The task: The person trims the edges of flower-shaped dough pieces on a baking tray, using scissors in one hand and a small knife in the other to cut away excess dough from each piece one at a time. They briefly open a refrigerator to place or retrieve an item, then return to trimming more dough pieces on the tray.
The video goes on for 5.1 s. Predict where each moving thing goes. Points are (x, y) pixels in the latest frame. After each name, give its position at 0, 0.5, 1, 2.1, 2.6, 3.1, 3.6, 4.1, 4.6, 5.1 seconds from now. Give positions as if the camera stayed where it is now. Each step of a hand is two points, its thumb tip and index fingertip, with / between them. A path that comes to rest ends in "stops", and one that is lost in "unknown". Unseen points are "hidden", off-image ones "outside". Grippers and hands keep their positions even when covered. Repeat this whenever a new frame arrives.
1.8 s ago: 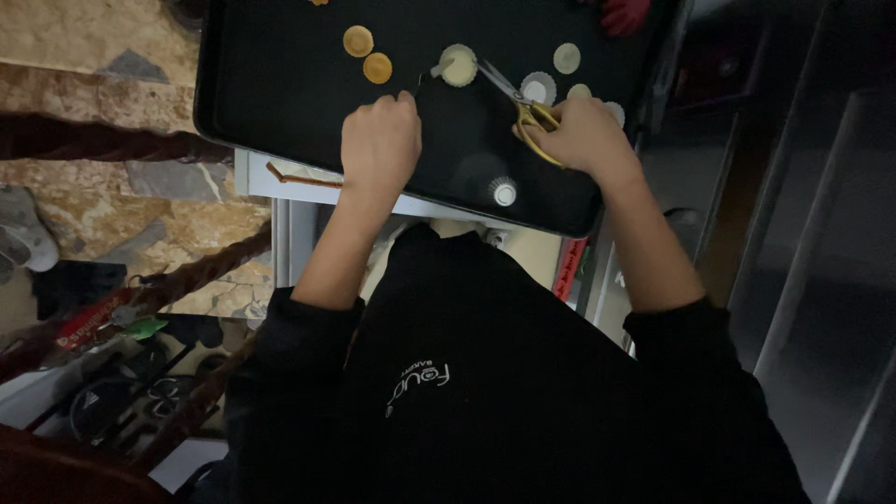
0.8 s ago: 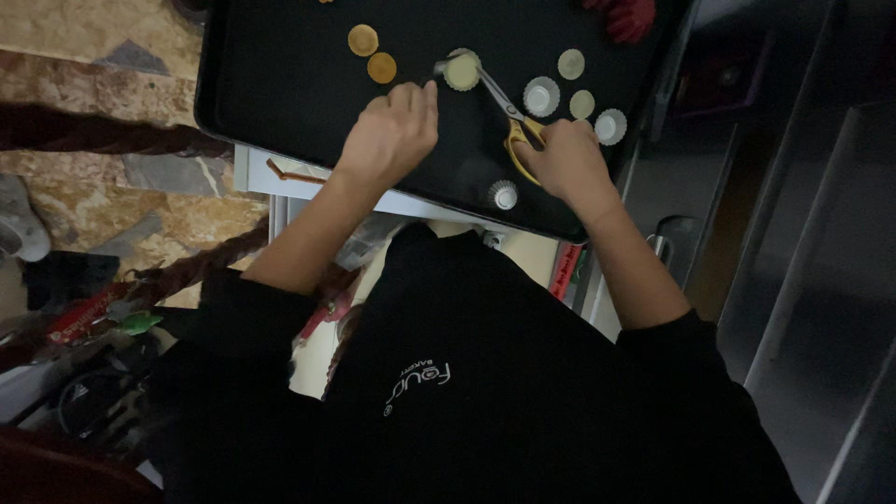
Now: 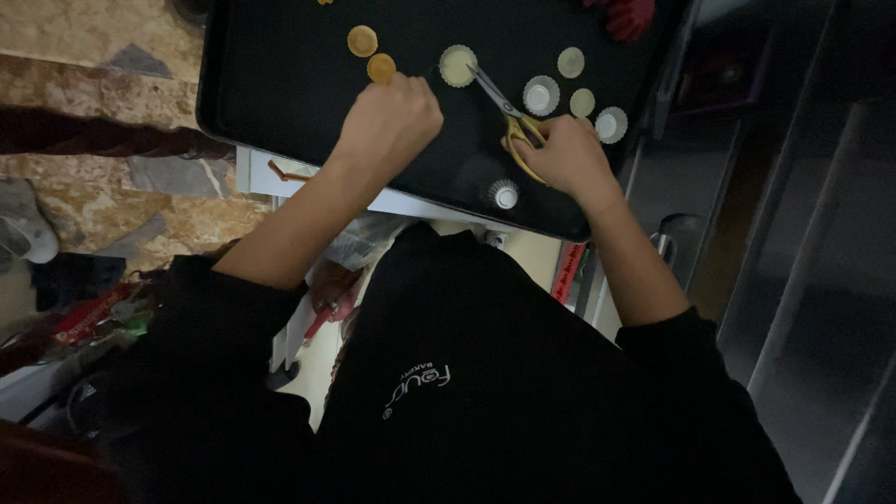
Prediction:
yellow-handled scissors: (507, 108) (505, 114) (504, 118) (502, 117) (501, 117) (498, 121) (492, 121) (491, 118) (490, 117) (491, 110)
small black-handled palette knife: (428, 76) (433, 82) (424, 73) (469, 41) (455, 69) (448, 91) (453, 98) (428, 72) (439, 80) (408, 47)
left hand: (405, 104)/(401, 105) (409, 110)/(405, 119) (398, 107)/(412, 87) (478, 46)/(473, 25) (448, 71)/(461, 50) (434, 95)/(447, 62) (441, 105)/(448, 72) (434, 77)/(431, 56) (437, 84)/(437, 57) (418, 47)/(409, 35)
right hand: (513, 142)/(535, 151) (507, 147)/(523, 156) (506, 154)/(523, 163) (501, 154)/(527, 158) (499, 157)/(529, 160) (495, 159)/(522, 166) (489, 164)/(517, 164) (488, 160)/(516, 162) (486, 158)/(515, 159) (487, 150)/(515, 149)

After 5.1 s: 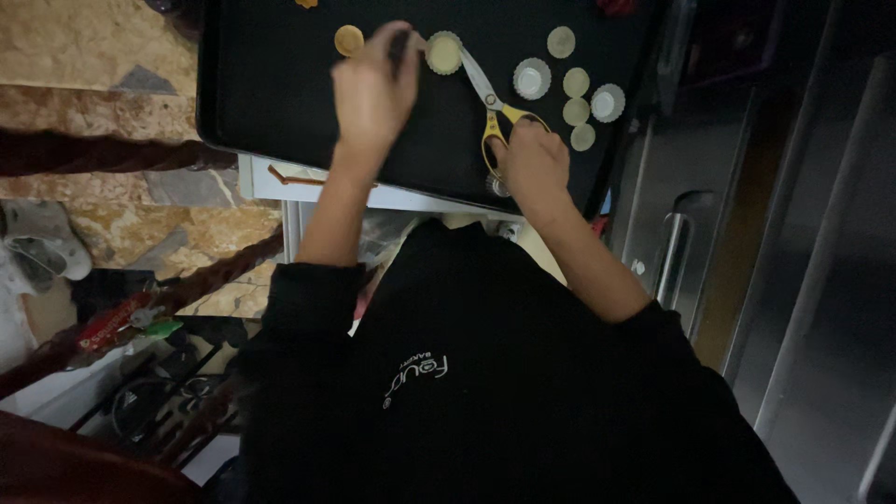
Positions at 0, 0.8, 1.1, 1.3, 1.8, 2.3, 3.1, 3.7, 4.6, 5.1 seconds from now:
yellow-handled scissors: (491, 101) (496, 103) (489, 147) (518, 149) (510, 129) (496, 130) (497, 124) (514, 116) (500, 122) (538, 110)
small black-handled palette knife: (402, 45) (406, 57) (410, 65) (409, 76) (453, 113) (433, 113) (425, 115) (421, 115) (419, 105) (405, 98)
fluted silver tart tin with pale dough: (444, 53) (451, 54) (459, 80) (459, 80) (462, 82) (455, 78) (454, 77) (468, 68) (456, 74) (493, 43)
left hand: (412, 45)/(402, 33) (421, 51)/(408, 39) (423, 60)/(414, 44) (418, 77)/(408, 60) (455, 115)/(446, 88) (437, 125)/(430, 106) (427, 123)/(421, 127) (401, 119)/(406, 125) (419, 105)/(416, 110) (365, 101)/(368, 102)
right hand: (490, 142)/(519, 138) (493, 144)/(524, 143) (491, 180)/(521, 184) (527, 181)/(547, 181) (514, 163)/(536, 170) (491, 172)/(522, 173) (501, 169)/(532, 160) (512, 163)/(544, 158) (503, 167)/(533, 157) (539, 148)/(559, 152)

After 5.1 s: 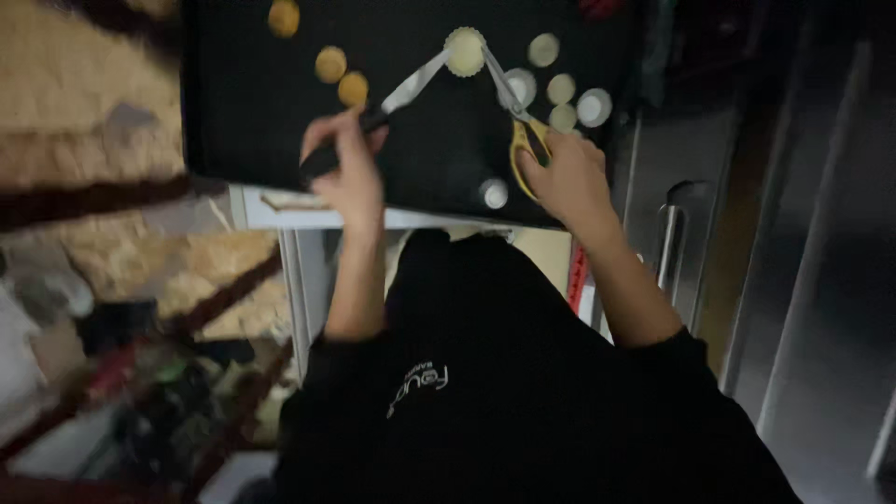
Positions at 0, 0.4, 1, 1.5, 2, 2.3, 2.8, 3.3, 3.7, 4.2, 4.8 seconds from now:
yellow-handled scissors: (517, 112) (824, 283) outside outside outside outside outside outside outside outside outside
small black-handled palette knife: (384, 111) (565, 160) outside outside outside outside outside outside outside outside outside
fluted silver tart tin with pale dough: (465, 52) outside outside outside outside outside outside outside outside outside hidden
left hand: (345, 117)/(347, 117) (508, 132)/(511, 136) outside outside outside outside outside outside outside outside outside
right hand: (520, 149)/(540, 151) (755, 300)/(782, 292) outside outside outside outside outside outside outside outside outside

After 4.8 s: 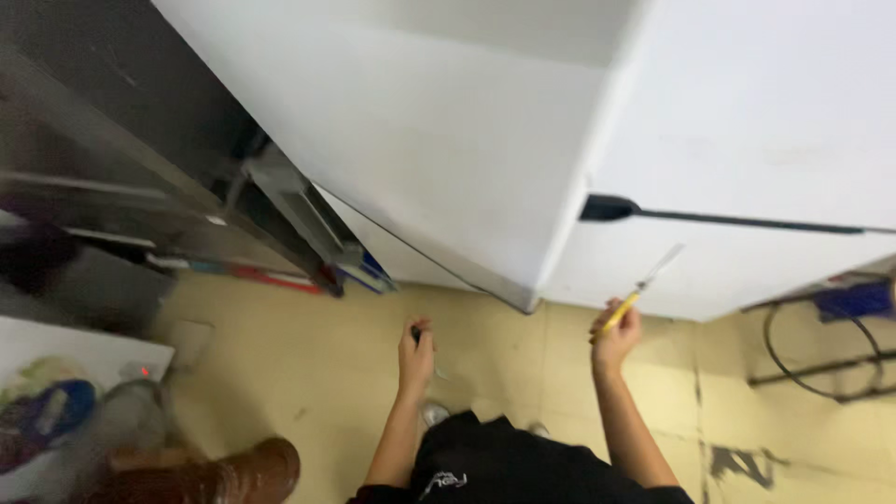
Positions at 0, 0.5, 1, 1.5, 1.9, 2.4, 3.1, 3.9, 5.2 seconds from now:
yellow-handled scissors: (641, 286) (472, 169) (188, 239) outside outside outside outside outside outside
small black-handled palette knife: (424, 347) (278, 364) (115, 410) outside outside outside outside outside outside
left hand: (428, 319)/(431, 314) (240, 351)/(255, 348) (79, 447)/(98, 434) outside outside outside outside outside outside
right hand: (615, 291)/(609, 299) (470, 183)/(473, 181) (210, 251)/(208, 238) outside outside outside outside outside outside

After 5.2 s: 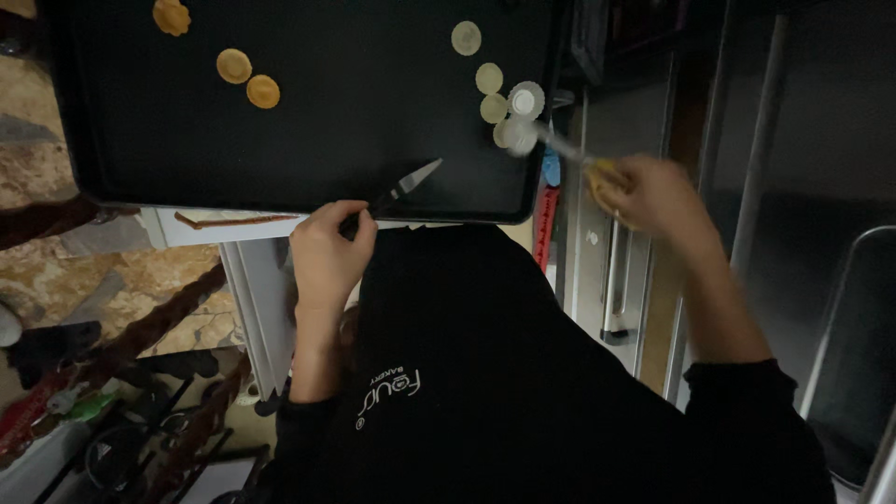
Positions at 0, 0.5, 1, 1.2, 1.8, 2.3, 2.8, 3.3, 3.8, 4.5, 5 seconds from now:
yellow-handled scissors: (581, 158) (587, 35) outside (491, 12) (475, 29) (485, 28) (512, 5) (486, 52) (486, 44) (498, 65) (497, 65)
small black-handled palette knife: (395, 193) (381, 55) (400, 13) (351, 62) (354, 104) (372, 104) (368, 50) (349, 97) (362, 107) (385, 134) (386, 133)
small empty fluted silver tin: (519, 134) (527, 113) stops
red flower-shaped mold: hidden hidden outside (416, 3) (406, 15) (415, 20) (408, 24) (410, 26) (419, 28) (428, 45) (429, 46)
left hand: (363, 210)/(362, 202) (353, 74)/(352, 70) (364, 37)/(357, 24) (340, 129)/(340, 118) (346, 153)/(328, 120) (357, 139)/(356, 118) (358, 83)/(353, 63) (337, 146)/(325, 116) (346, 154)/(339, 126) (372, 181)/(361, 148) (374, 180)/(363, 148)
right hand: (601, 193)/(617, 184) (581, 76)/(628, 55) (538, 16)/outside (512, 52)/(536, 11) (498, 72)/(521, 23) (503, 66)/(523, 31) (515, 38)/(550, 46) (508, 92)/(530, 51) (508, 85)/(526, 48) (517, 105)/(537, 70) (516, 103)/(533, 72)

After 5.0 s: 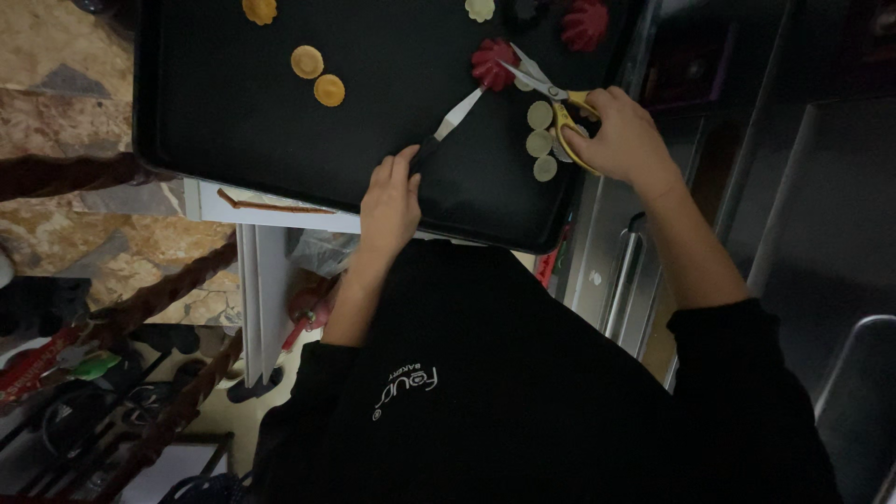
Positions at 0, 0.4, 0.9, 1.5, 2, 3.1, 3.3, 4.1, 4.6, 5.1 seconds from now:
yellow-handled scissors: (553, 92) (554, 89) (561, 89) (583, 101) (557, 77) (547, 134) (547, 134) (548, 135) (559, 122) (560, 115)
small black-handled palette knife: (438, 136) (438, 132) (452, 110) (437, 115) (404, 126) (430, 177) (433, 176) (438, 185) (443, 169) (407, 183)
red flower-shaped mold: (494, 63) (497, 61) (484, 103) (484, 103) (484, 103) (487, 116) (491, 116) (490, 117) (495, 96) (488, 117)
dark metal flower-shaped tin: hidden hidden (502, 56) (512, 63) (478, 33) (537, 36) stops
pale flower-shaped dough piece: hidden hidden (508, 62) (533, 81) (473, 138) stops
left hand: (417, 178)/(414, 146) (418, 175)/(415, 143) (432, 155)/(427, 122) (417, 159)/(412, 124) (391, 178)/(380, 145) (410, 216)/(407, 188) (411, 216)/(409, 189) (406, 208)/(420, 200) (418, 191)/(431, 181) (392, 201)/(390, 192)
right hand: (564, 130)/(584, 105) (557, 130)/(585, 120) (564, 124)/(587, 114) (584, 130)/(609, 125) (580, 119)/(601, 83) (562, 172)/(578, 151) (561, 172)/(575, 152) (562, 172)/(581, 155) (566, 155)/(586, 154) (569, 155)/(600, 151)

